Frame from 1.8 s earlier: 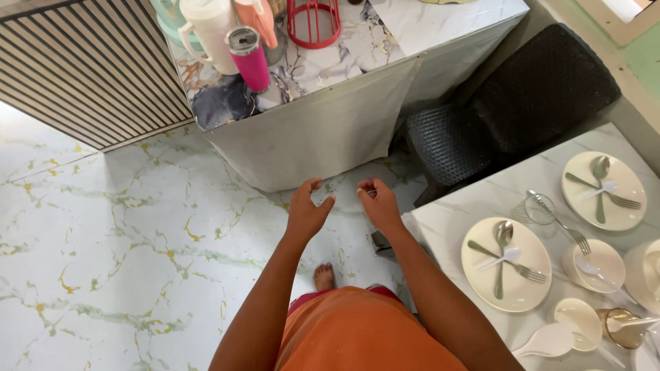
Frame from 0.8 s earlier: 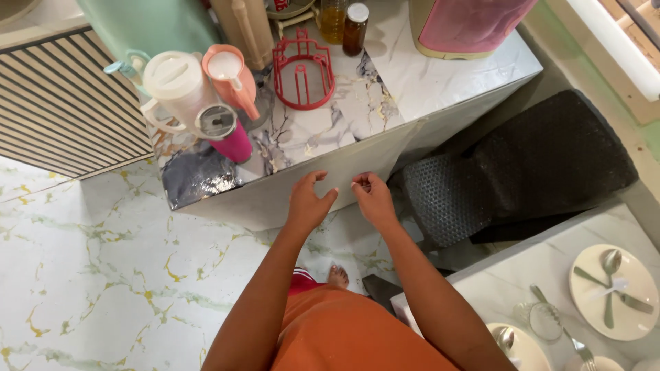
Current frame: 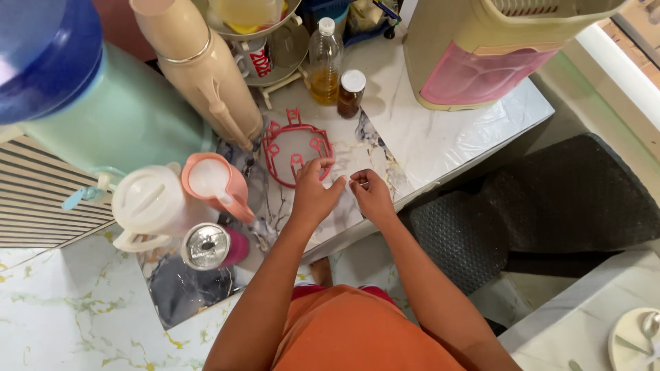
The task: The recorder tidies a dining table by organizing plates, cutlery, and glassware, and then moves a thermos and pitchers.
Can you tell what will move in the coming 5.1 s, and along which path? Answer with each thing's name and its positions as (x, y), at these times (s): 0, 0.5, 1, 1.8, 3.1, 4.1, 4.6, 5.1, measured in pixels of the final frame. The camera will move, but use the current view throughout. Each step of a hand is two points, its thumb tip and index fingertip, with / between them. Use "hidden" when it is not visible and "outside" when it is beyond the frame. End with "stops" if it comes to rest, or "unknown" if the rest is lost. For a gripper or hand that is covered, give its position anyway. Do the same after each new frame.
clear ribbed drinking glass: hidden hidden hidden hidden hidden (317, 58) (331, 84) (353, 121)
left hand: (344, 180)/(331, 161) (327, 133)/(313, 114) (313, 71)/(296, 54) (308, 44)/(289, 19) (301, 37)/(288, 10) (331, 65)/(299, 50) (348, 93)/(314, 75) (369, 132)/(337, 112)
right hand: (352, 182)/(353, 180) (336, 135)/(337, 134) (325, 90)/(323, 82) (306, 81)/(308, 59) (304, 73)/(303, 67) (335, 48)/(325, 51) (351, 80)/(340, 87) (368, 117)/(364, 117)

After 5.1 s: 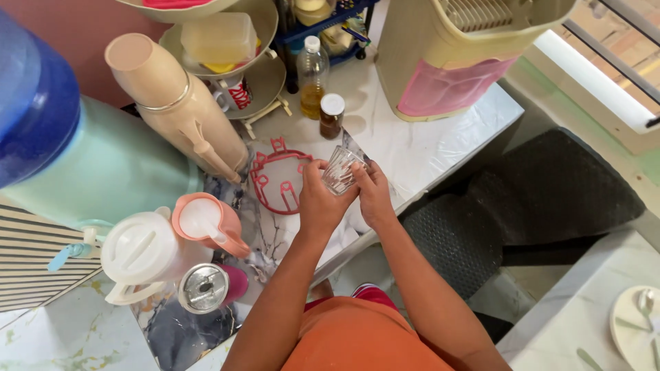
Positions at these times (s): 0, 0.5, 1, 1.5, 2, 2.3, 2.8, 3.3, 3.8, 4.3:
clear ribbed drinking glass: (343, 170) (384, 240) (450, 318) outside outside outside outside outside outside outside
left hand: (362, 183)/(326, 164) (402, 260)/(372, 225) (445, 335)/(433, 293) outside/(511, 368) outside outside outside outside outside outside
right hand: (358, 164)/(353, 160) (393, 238)/(396, 224) (445, 324)/(438, 312) outside/(495, 363) outside outside outside outside outside outside

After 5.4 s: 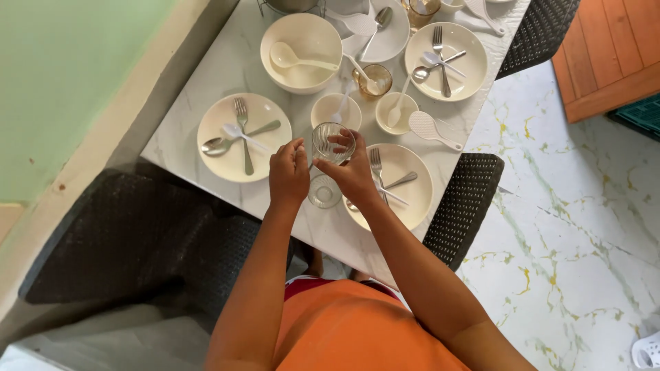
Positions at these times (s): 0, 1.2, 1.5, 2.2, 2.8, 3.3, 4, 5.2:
clear ribbed drinking glass: (333, 143) (309, 109) (302, 109) (296, 114) (289, 116) (288, 115) (294, 108) (294, 108)
left hand: (301, 148)/(303, 141) (278, 123)/(281, 117) (264, 134)/(269, 114) (256, 129)/(263, 114) (258, 119)/(254, 91) (266, 121)/(251, 95) (282, 145)/(256, 124) (377, 258)/(369, 247)
right hand: (316, 163)/(341, 131) (272, 109)/(303, 81) (265, 108)/(295, 80) (259, 111)/(290, 86) (260, 117)/(287, 84) (265, 117)/(293, 90) (286, 141)/(314, 106) (388, 254)/(391, 232)

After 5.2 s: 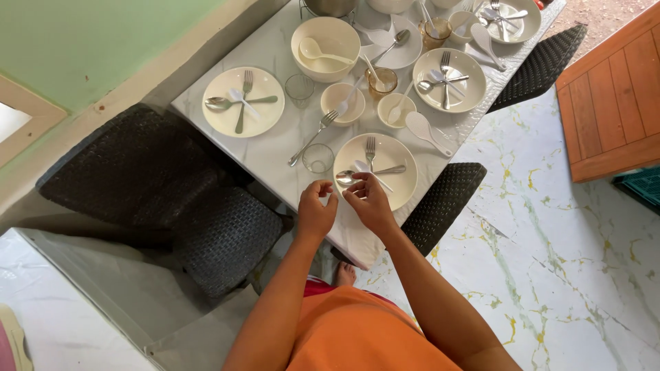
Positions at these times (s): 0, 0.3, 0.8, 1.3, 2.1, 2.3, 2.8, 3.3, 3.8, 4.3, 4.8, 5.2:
left hand: (335, 195)/(330, 184) (328, 217)/(324, 207) (328, 237)/(325, 228) (378, 261)/(372, 252) outside outside outside outside outside outside outside outside
right hand: (346, 194)/(353, 178) (339, 209)/(344, 200) (343, 223)/(346, 217) (392, 250)/(393, 244) (320, 358)/(318, 347) outside outside outside outside outside outside outside

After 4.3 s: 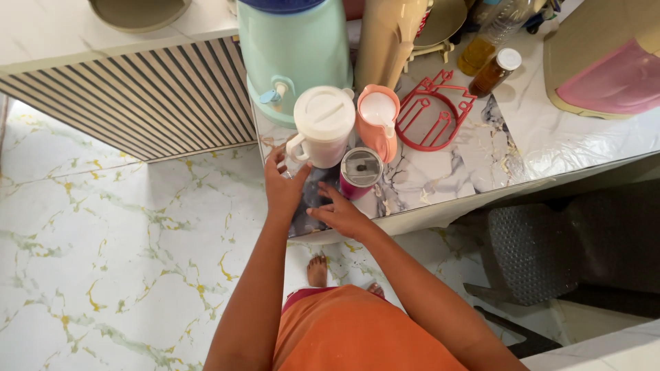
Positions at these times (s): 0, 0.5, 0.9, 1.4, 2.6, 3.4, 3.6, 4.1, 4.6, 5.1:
peach-topped glass pitcher with white lid: (376, 123) (376, 123) (376, 123) (376, 123) (385, 113) (433, 95) (439, 101) (506, 147) (628, 236) outside
left hand: (310, 164)/(283, 149) (313, 142)/(297, 143) (316, 149)/(290, 138) (332, 125)/(301, 103) (382, 135)/(363, 98) (414, 144)/(402, 71) (423, 153)/(412, 75) (480, 187)/(466, 115) (594, 269)/(552, 200) outside/(649, 275)
right hand: (310, 211)/(322, 183) (302, 187)/(325, 162) (306, 180)/(319, 159) (346, 134)/(347, 125) (383, 140)/(387, 126) (418, 123)/(425, 121) (429, 128)/(440, 117) (484, 172)/(498, 168) (615, 260)/(624, 260) outside

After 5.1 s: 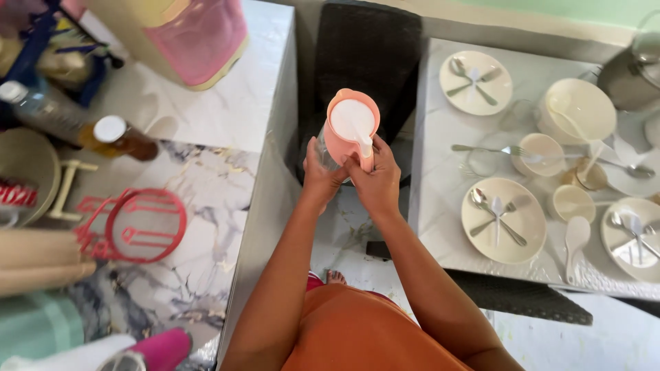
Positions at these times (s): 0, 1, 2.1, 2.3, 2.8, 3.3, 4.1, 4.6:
peach-topped glass pitcher with white lid: (348, 131) (433, 71) (498, 11) outside outside outside outside outside
left hand: (358, 163)/(311, 139) (421, 104)/(395, 76) (471, 49)/(458, 20) (484, 34)/(474, 1) outside outside outside outside
right hand: (346, 158)/(350, 155) (422, 85)/(424, 88) (488, 17)/(491, 20) (495, 7)/(498, 9) outside outside outside outside

